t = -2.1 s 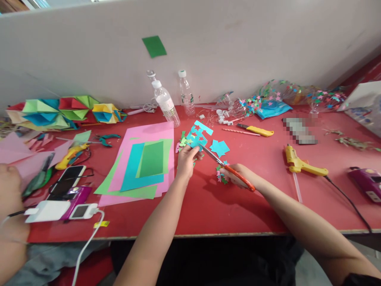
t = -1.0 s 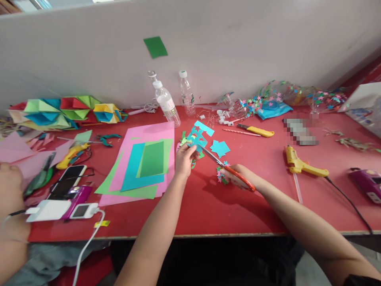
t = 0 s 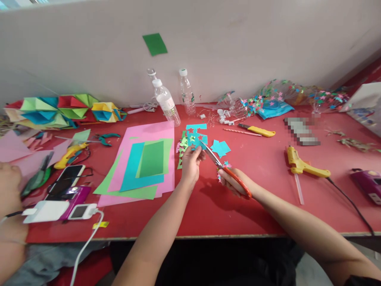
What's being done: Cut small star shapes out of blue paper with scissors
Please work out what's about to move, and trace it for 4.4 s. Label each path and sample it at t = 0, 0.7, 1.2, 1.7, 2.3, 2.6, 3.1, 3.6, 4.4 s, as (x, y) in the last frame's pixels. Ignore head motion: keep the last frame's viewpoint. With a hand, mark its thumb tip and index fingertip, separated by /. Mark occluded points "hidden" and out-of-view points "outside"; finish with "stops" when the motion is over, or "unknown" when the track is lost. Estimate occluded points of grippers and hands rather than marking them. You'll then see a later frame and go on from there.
blue paper with star-shaped holes: (196, 135) (199, 134) (204, 135) (207, 141) (209, 142) stops

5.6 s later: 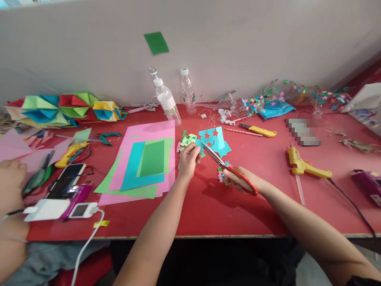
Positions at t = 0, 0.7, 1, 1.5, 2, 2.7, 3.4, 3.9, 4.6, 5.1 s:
blue paper with star-shaped holes: (211, 139) (212, 143) (213, 144) (210, 136) (212, 139) (213, 139) (208, 144) (202, 147) stops

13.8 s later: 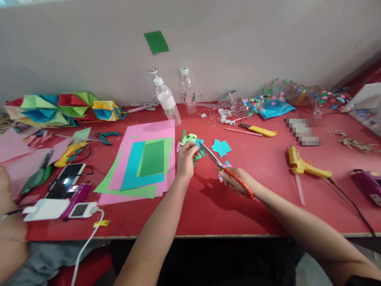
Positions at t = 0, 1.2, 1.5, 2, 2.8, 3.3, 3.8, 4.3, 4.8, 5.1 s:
blue paper with star-shaped holes: (199, 147) (198, 139) (199, 139) (199, 139) (200, 139) (200, 139) (201, 141) stops

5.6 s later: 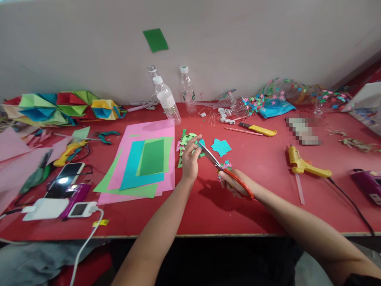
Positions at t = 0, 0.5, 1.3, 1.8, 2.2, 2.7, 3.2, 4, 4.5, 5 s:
red-handled scissors: (225, 171) (225, 171) (225, 170) (237, 154) (236, 154) (259, 143) (244, 148) (249, 145) (249, 145) hidden
blue paper with star-shaped holes: (201, 145) (200, 146) (199, 151) (214, 164) (219, 165) (231, 146) (217, 150) (191, 153) stops
left hand: (200, 148)/(201, 155) (198, 148)/(198, 155) (198, 148)/(197, 155) (218, 160)/(215, 167) (222, 162)/(219, 168) (225, 171)/(221, 175) (216, 153)/(215, 150) (222, 160)/(225, 154) (220, 153)/(221, 156) (218, 161)/(224, 160)
right hand: (216, 172)/(225, 186) (215, 173)/(227, 185) (215, 173)/(227, 184) (224, 163)/(235, 175) (225, 165)/(234, 172) (244, 146)/(250, 157) (230, 158)/(239, 165) (235, 151)/(244, 162) (236, 151)/(243, 161) unknown

